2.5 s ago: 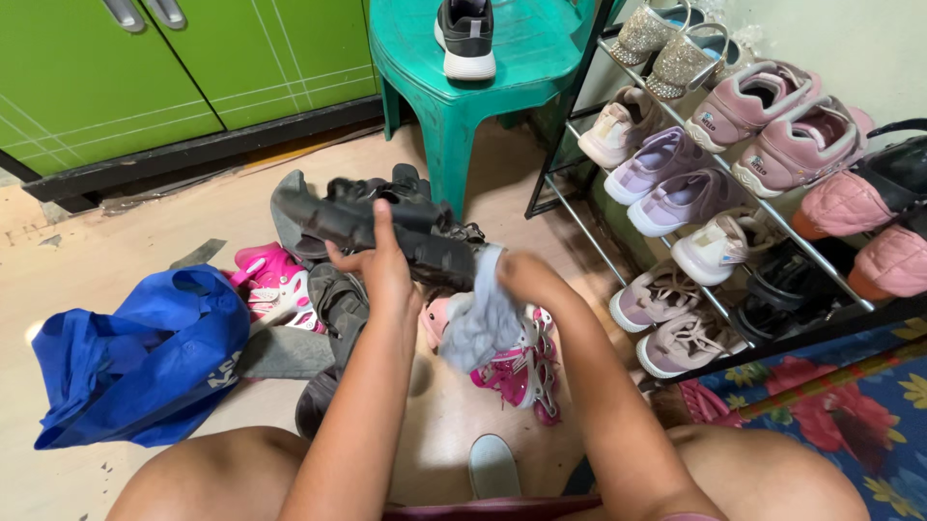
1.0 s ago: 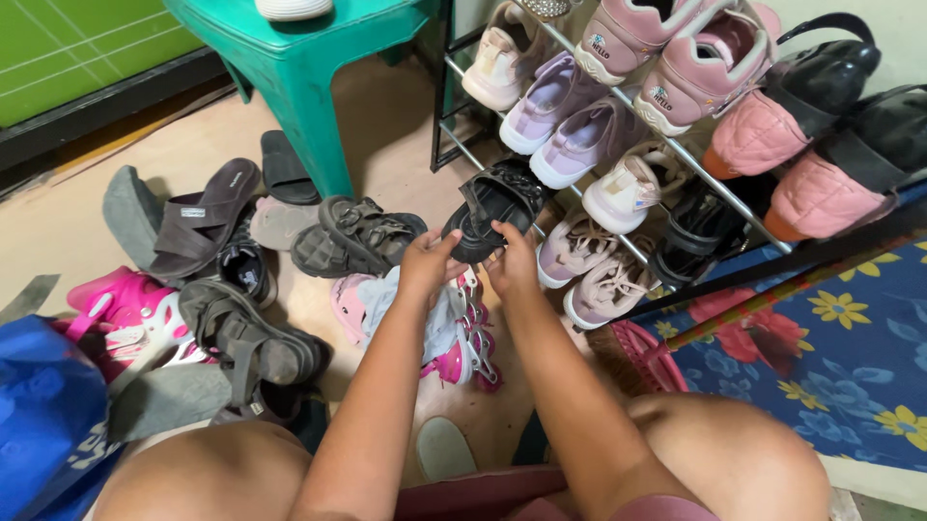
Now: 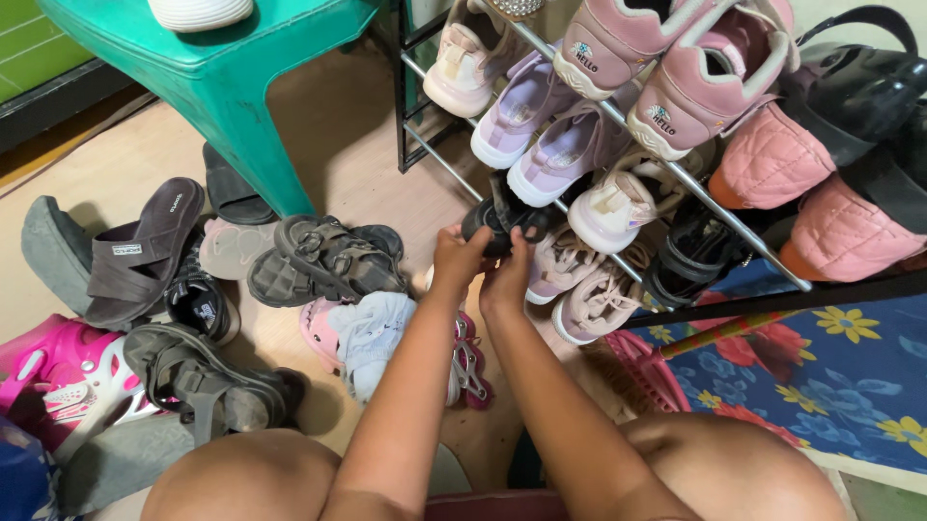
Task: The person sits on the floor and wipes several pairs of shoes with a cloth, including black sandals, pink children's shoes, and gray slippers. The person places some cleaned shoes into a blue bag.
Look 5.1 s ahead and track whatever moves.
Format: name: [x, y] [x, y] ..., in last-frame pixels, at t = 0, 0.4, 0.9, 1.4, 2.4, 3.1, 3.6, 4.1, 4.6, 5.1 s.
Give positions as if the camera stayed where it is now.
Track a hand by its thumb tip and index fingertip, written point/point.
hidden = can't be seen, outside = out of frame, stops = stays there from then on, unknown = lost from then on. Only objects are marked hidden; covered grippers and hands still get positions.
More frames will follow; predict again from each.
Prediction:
black chunky buckle sandal: [339, 258] [339, 258] [339, 258] [336, 266] [315, 249] [193, 316] [142, 224] [218, 339] [195, 207] [86, 277]
light gray-blue cloth: [377, 339] [377, 339] [377, 339] [402, 354] [399, 259] [185, 402] outside [286, 363] [291, 380] [230, 415]
left hand: [488, 230]/[468, 228] [488, 243]/[463, 224] [395, 217]/[389, 210] [324, 266]/[267, 284] [288, 277]/[305, 259] [169, 322]/[214, 321] [121, 268]/[172, 263] [191, 369]/[218, 320] outside/[60, 214] [2, 258]/[139, 227]
right hand: [518, 234]/[522, 219] [493, 273]/[492, 263] [393, 328]/[398, 303] [442, 321]/[441, 330] [484, 163]/[447, 141] [278, 283]/[292, 241] [181, 431]/[146, 390] [363, 212]/[385, 189] [365, 199]/[355, 177] [315, 254]/[326, 215]

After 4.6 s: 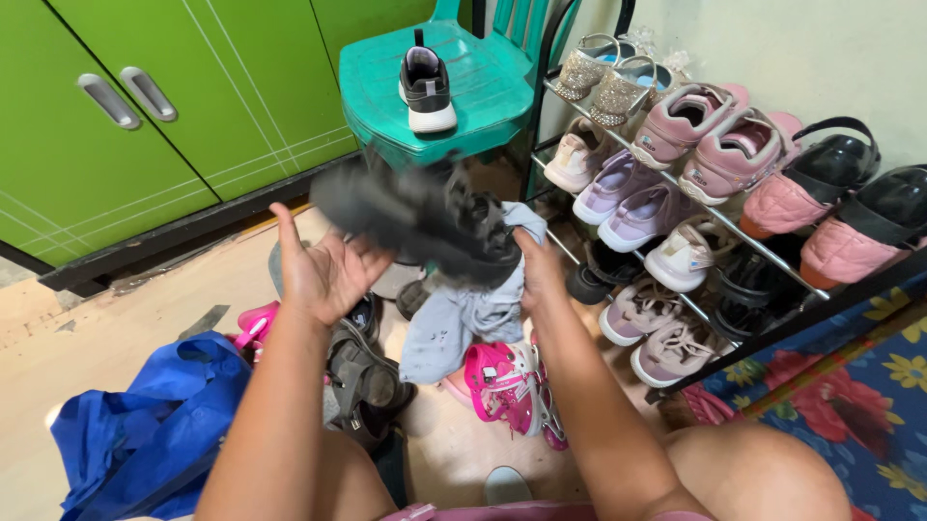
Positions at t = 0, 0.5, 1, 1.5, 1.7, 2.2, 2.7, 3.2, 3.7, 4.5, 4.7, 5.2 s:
black chunky buckle sandal: [417, 220] [380, 233] [417, 247] [409, 253] [390, 255] [445, 305] [446, 317] [423, 284] [402, 242] [389, 224] [381, 225] [399, 237]
light gray-blue cloth: [471, 307] [474, 274] [463, 282] [502, 241] [430, 319] [507, 251] [525, 231] [492, 262] [508, 274] [435, 297] [443, 329] [447, 331]
left hand: [275, 209]/[372, 204] [352, 216]/[400, 219] [409, 255]/[426, 259] [399, 243]/[425, 259] [385, 254]/[390, 243] [426, 327]/[439, 244] [421, 280]/[445, 299] [420, 251]/[431, 218] [374, 236]/[404, 241] [366, 226]/[382, 208] [374, 235]/[369, 189] [374, 247]/[384, 219]
right hand: [513, 230]/[507, 218] [489, 245]/[498, 226] [468, 257]/[470, 211] [442, 264]/[457, 221] [444, 288]/[438, 271] [499, 239]/[501, 215] [540, 218]/[529, 209] [441, 280]/[434, 240] [535, 221]/[532, 206] [436, 298]/[433, 265] [423, 298]/[433, 269] [438, 301]/[426, 286]

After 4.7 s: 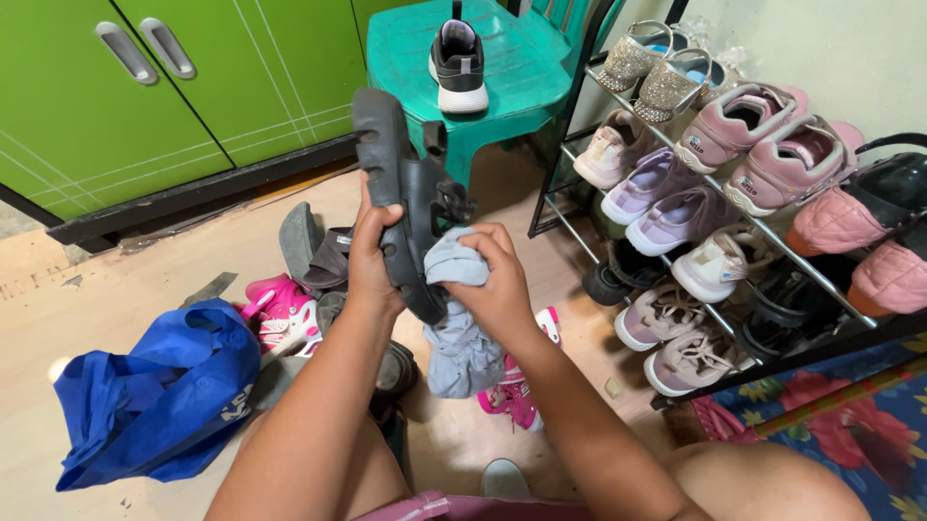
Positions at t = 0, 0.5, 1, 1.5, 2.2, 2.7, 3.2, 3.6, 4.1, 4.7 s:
black chunky buckle sandal: [406, 203] [423, 217] [406, 210] [432, 230] [438, 232] [439, 230] [421, 222] [419, 217] [387, 206] [391, 196]
light gray-blue cloth: [462, 316] [466, 317] [487, 293] [476, 332] [478, 325] [482, 330] [499, 316] [505, 294] [485, 302] [433, 328]
left hand: [398, 213]/[396, 163] [397, 226]/[409, 196] [368, 200]/[408, 198] [398, 212]/[430, 217] [405, 217]/[441, 222] [406, 220]/[445, 233] [377, 210]/[421, 210] [360, 207]/[406, 195] [343, 205]/[384, 181] [351, 211]/[386, 197]
right hand: [444, 282]/[456, 253] [460, 286]/[447, 270] [480, 262]/[473, 247] [459, 283]/[455, 261] [465, 292]/[454, 264] [479, 274]/[458, 257] [498, 279]/[456, 240] [523, 243]/[517, 212] [517, 229]/[516, 221] [434, 315]/[409, 275]

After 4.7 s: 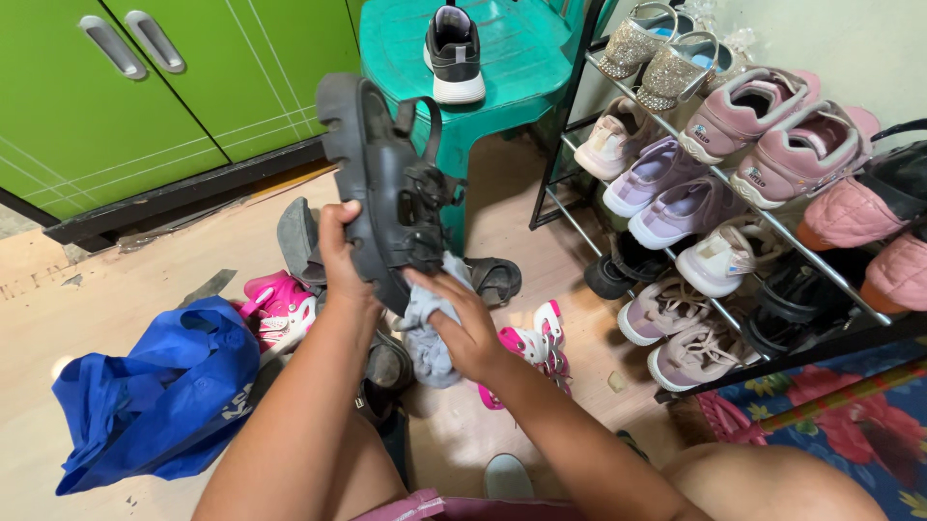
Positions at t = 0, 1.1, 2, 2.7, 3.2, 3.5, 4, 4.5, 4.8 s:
black chunky buckle sandal: [387, 191] [325, 219] [441, 244] [448, 256] [447, 241] [425, 228] [452, 227] [421, 197] [334, 173]
light gray-blue cloth: [430, 326] [470, 367] [504, 220] [514, 241] [503, 235] [455, 297] [473, 338] [468, 267] [479, 325]
left hand: [347, 206]/[382, 191] [324, 194]/[266, 255] [439, 263]/[445, 209] [447, 274]/[446, 207] [455, 281]/[434, 189] [436, 269]/[421, 180] [448, 270]/[492, 243] [420, 203]/[410, 191] [318, 176]/[356, 165]
right hand: [431, 312]/[405, 272] [449, 343]/[451, 323] [468, 249]/[486, 216] [514, 224]/[509, 219] [463, 257]/[474, 219] [465, 274]/[446, 252] [502, 234]/[476, 230] [416, 295]/[440, 242] [471, 273]/[466, 260]

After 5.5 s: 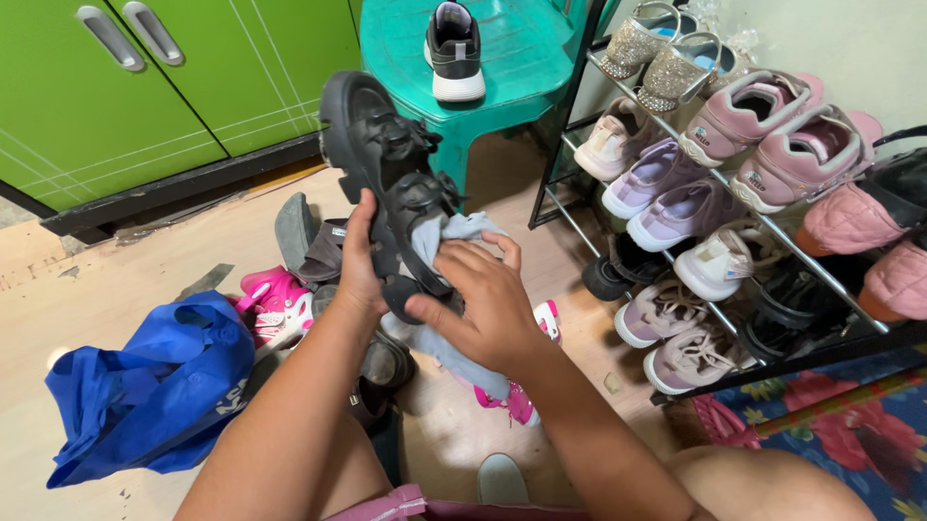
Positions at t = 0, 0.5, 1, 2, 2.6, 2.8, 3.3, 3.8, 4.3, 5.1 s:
black chunky buckle sandal: [391, 191] [438, 209] [414, 189] [437, 211] [453, 232] [448, 218] [446, 195] [419, 199] [445, 216] [471, 282]
light gray-blue cloth: [442, 289] [526, 353] [469, 361] [490, 269] [488, 312] [519, 285] [463, 326] [526, 282] [511, 246] [550, 279]
left hand: [365, 191]/[417, 197] [414, 221]/[451, 220] [393, 201]/[416, 188] [396, 211]/[432, 216] [460, 252]/[454, 224] [440, 246]/[440, 214] [448, 239]/[442, 200] [415, 229]/[414, 201] [437, 249]/[440, 206] [443, 295]/[468, 270]
right hand: [419, 307]/[431, 262] [432, 315]/[427, 252] [430, 259]/[428, 241] [457, 260]/[433, 218] [474, 242]/[471, 222] [526, 208]/[534, 192] [475, 240]/[467, 218] [539, 202]/[538, 184] [518, 212]/[529, 212] [537, 233]/[515, 212]

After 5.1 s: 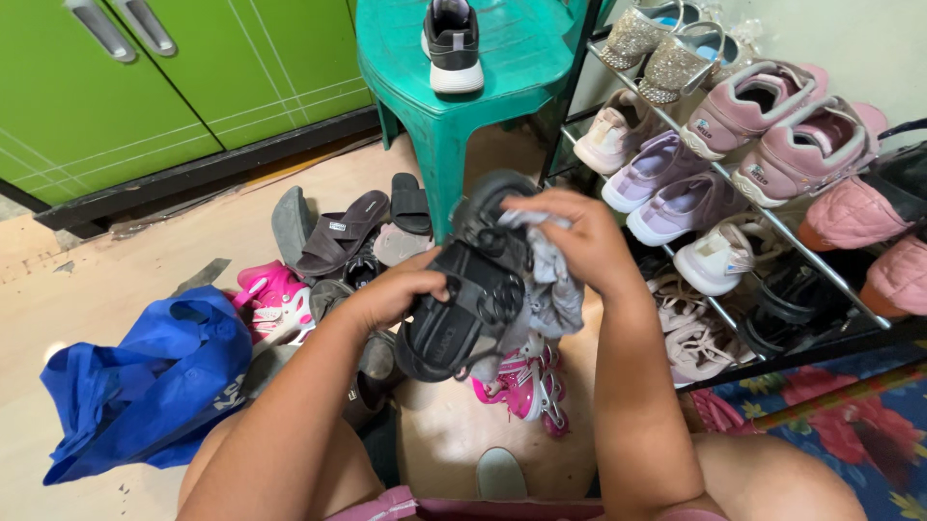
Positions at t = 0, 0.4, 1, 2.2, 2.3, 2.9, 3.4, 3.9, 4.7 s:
black chunky buckle sandal: [471, 278] [460, 241] [578, 235] [589, 194] [590, 190] [591, 189] [568, 194] stops
light gray-blue cloth: [550, 275] [514, 340] [530, 348] [534, 337] [538, 330] [545, 324] [517, 327] [499, 348] [553, 249]
dark gray velcro-strap sandal: hidden hidden [450, 272] [450, 272] [450, 272] [450, 272] [450, 272] [450, 272] [435, 243]
left hand: [441, 290]/[467, 265] [435, 238]/[449, 240] [524, 271]/[511, 257] [566, 230]/[561, 231] [571, 227]/[563, 230] [574, 229]/[553, 224] [511, 269]/[520, 296] [416, 279]/[411, 282] [401, 212]/[396, 224]
right hand: [538, 228]/[515, 207] [495, 282]/[479, 276] [571, 251]/[556, 257] [594, 271]/[564, 270] [593, 272]/[563, 271] [587, 268]/[557, 267] [540, 255]/[544, 249] [497, 338]/[503, 317] [600, 210]/[577, 208]

